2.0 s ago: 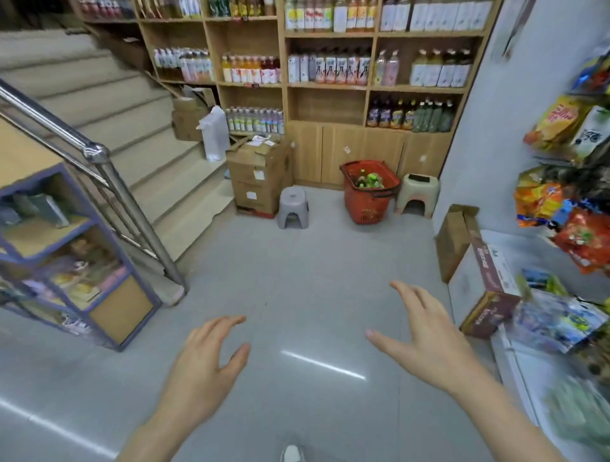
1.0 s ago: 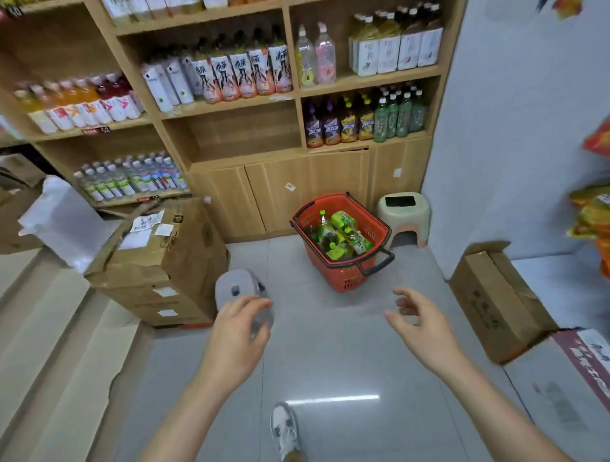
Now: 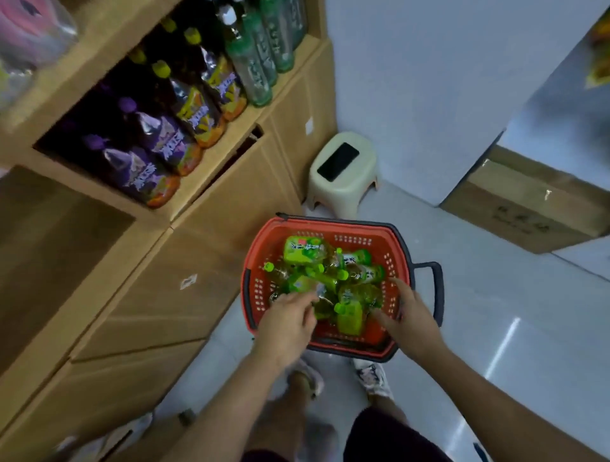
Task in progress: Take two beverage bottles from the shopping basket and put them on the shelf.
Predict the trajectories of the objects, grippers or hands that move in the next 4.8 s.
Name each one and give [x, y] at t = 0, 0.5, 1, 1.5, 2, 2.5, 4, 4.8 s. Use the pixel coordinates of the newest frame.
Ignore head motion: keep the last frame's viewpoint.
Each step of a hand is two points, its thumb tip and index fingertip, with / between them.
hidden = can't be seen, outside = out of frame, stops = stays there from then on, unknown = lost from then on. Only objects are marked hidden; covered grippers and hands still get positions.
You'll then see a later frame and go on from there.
slim green tea bottle: hidden [322, 277] [319, 270] [180, 345] [27, 346] [28, 297] hidden hidden
slim green tea bottle: hidden [340, 279] [345, 291] [236, 326] [59, 312] [65, 263] hidden [77, 253]
large green tea bottle with white-green label: hidden [313, 299] [313, 299] hidden hidden hidden [317, 304] [259, 296]
large green plum tea bottle: hidden hidden hidden hidden hidden hidden [350, 307] [315, 285]
left hand: [312, 304]/[321, 292] [324, 281]/[323, 259] [324, 265]/[323, 253] [158, 321]/[154, 322] outside [42, 292]/outside [314, 317]/[329, 287] [270, 299]/[247, 273]
right hand: [372, 310]/[388, 278] [327, 282]/[349, 259] [341, 280]/[353, 255] [218, 324]/[237, 294] [13, 322]/[34, 282] [76, 289]/[76, 259] [334, 299]/[355, 286] [294, 294]/[316, 259]

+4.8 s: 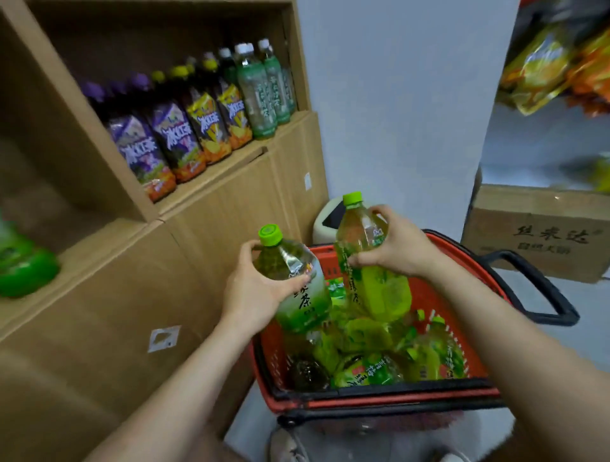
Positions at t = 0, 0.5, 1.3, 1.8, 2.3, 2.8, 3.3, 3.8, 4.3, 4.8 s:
large green tea bottle with white-green label: [292, 281] outside outside outside stops
large green plum tea bottle: [373, 262] outside outside outside outside stops
large green plum tea bottle: [327, 296] [327, 296] [327, 296] [327, 296] [327, 296] [327, 296] [325, 296] [323, 295] [328, 315] [176, 271]
large green plum tea bottle: [299, 335] [299, 335] [299, 335] [299, 335] [299, 335] [312, 343] [328, 296] [414, 293] [398, 288] [326, 246]
left hand: [311, 277]/[270, 244] outside outside outside [195, 276]/[200, 262] [282, 323]/[293, 312] [335, 262]/[335, 256] [345, 311]/[338, 270] [331, 327]/[333, 281] [204, 280]/[141, 208]
right hand: [348, 264]/[367, 212] outside outside outside [310, 310]/[304, 296] [352, 310]/[349, 296] [314, 315]/[325, 258] [385, 288]/[404, 246] [370, 282]/[390, 240] [290, 248]/[316, 194]

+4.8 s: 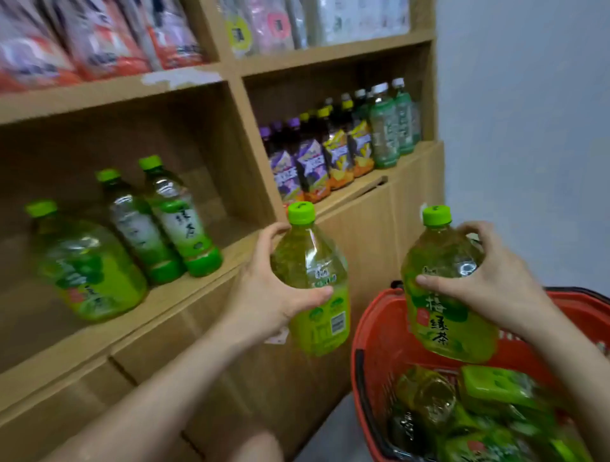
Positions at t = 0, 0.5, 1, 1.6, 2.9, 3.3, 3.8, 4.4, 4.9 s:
slim green tea bottle: [141, 230] [141, 230] [141, 230] [141, 230] [127, 221] [150, 217] [167, 204] [173, 196] [173, 194]
slim green tea bottle: [181, 219] [181, 219] [181, 219] [181, 219] [211, 201] [212, 197] [197, 191] [193, 185] [195, 183]
large green plum tea bottle: [312, 284] outside outside outside stops
large green plum tea bottle: [450, 288] [101, 265] [49, 300] [9, 316] outside stops
left hand: [336, 297]/[299, 229] outside outside outside [160, 230]/[93, 201] [167, 216]/[127, 204] [181, 206]/[153, 195] [193, 208]/[175, 204] [191, 214]/[175, 205]
right hand: [414, 284]/[448, 234] outside/[60, 185] outside/[11, 247] outside/[1, 265] [204, 231]/[229, 203] [209, 224]/[231, 196] [197, 213]/[212, 191] [206, 204]/[209, 199] [207, 209]/[208, 190]

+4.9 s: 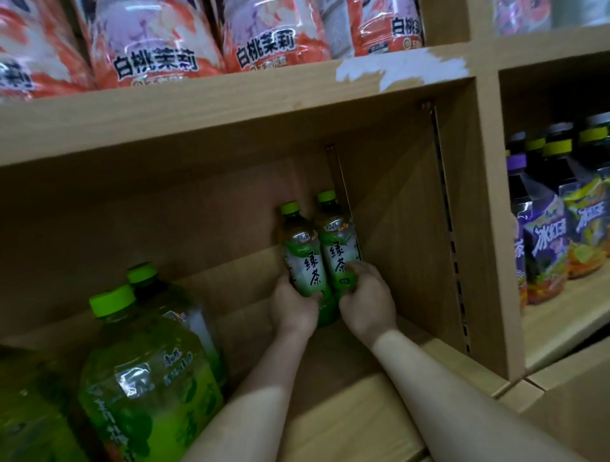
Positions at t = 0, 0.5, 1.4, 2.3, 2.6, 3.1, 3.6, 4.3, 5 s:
large green plum tea bottle: hidden hidden outside outside outside hidden hidden outside [395, 333]

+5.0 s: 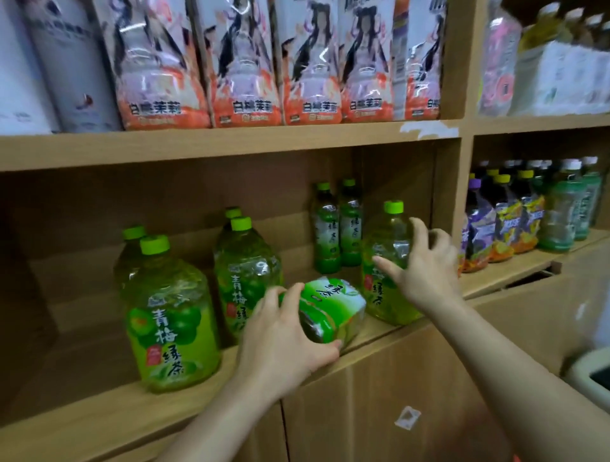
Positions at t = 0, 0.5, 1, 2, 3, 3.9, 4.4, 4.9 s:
large green tea bottle with white-green label: [229, 227] [229, 227] [229, 227] [229, 227] [238, 263] [152, 365] [6, 379] [27, 346]
large green plum tea bottle: [248, 276] [248, 276] [255, 292] [283, 298] [284, 295] [291, 294] stops
large green plum tea bottle: [170, 317] [170, 317] [170, 317] [180, 311] [171, 291] [171, 291] [171, 291] [187, 293]
large green tea bottle with white-green label: [329, 310] [316, 325] [346, 311] [358, 300] stops
left hand: [345, 341]/[303, 273] [258, 261]/[258, 216] [289, 294]/[271, 234] [198, 330]/[131, 266] [248, 218]/[244, 213] [151, 234]/[146, 226] [24, 278]/[32, 261] [61, 368]/[50, 269]
right hand: [376, 256]/[415, 219] [290, 312]/[294, 280] [348, 304]/[319, 287] [196, 316]/[196, 256] [242, 283]/[287, 236] [255, 272]/[304, 233] [112, 343]/[152, 252] [161, 307]/[201, 260]

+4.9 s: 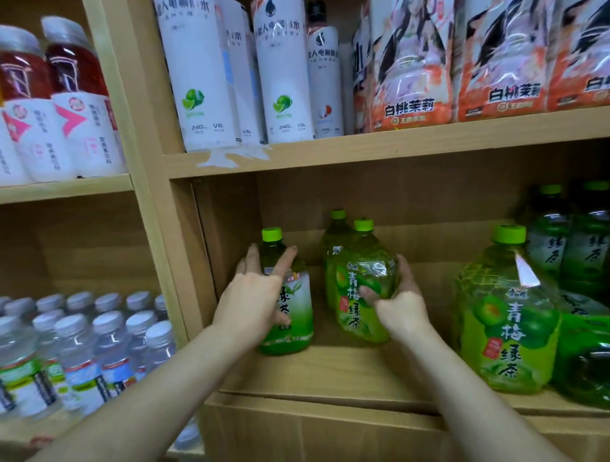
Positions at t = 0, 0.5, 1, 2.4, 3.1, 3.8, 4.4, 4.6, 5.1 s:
large green tea bottle with white-green label: [281, 295] [284, 262] [283, 258] [288, 253] stops
large green plum tea bottle: [508, 312] [508, 312] [508, 312] [471, 271] [466, 279] [466, 279] [466, 279] [466, 279] [460, 276]
large green tea bottle with white-green label: [583, 348] [583, 348] [583, 348] [553, 351] [426, 300] [305, 304] [275, 276] stops
left hand: [289, 318]/[291, 242] [289, 283]/[296, 241] [291, 276]/[308, 249] [527, 321]/[515, 265] [478, 323]/[405, 258] [312, 333]/[310, 272] [290, 291]/[282, 242] [287, 292]/[280, 245] [389, 301]/[341, 249]
right hand: [357, 291]/[393, 255] [376, 300]/[404, 255] [377, 318]/[372, 255] [546, 367]/outside [411, 404]/[485, 296] [334, 339]/[344, 287] [328, 310]/[321, 275] [369, 297]/[374, 263] [434, 298]/[487, 245]

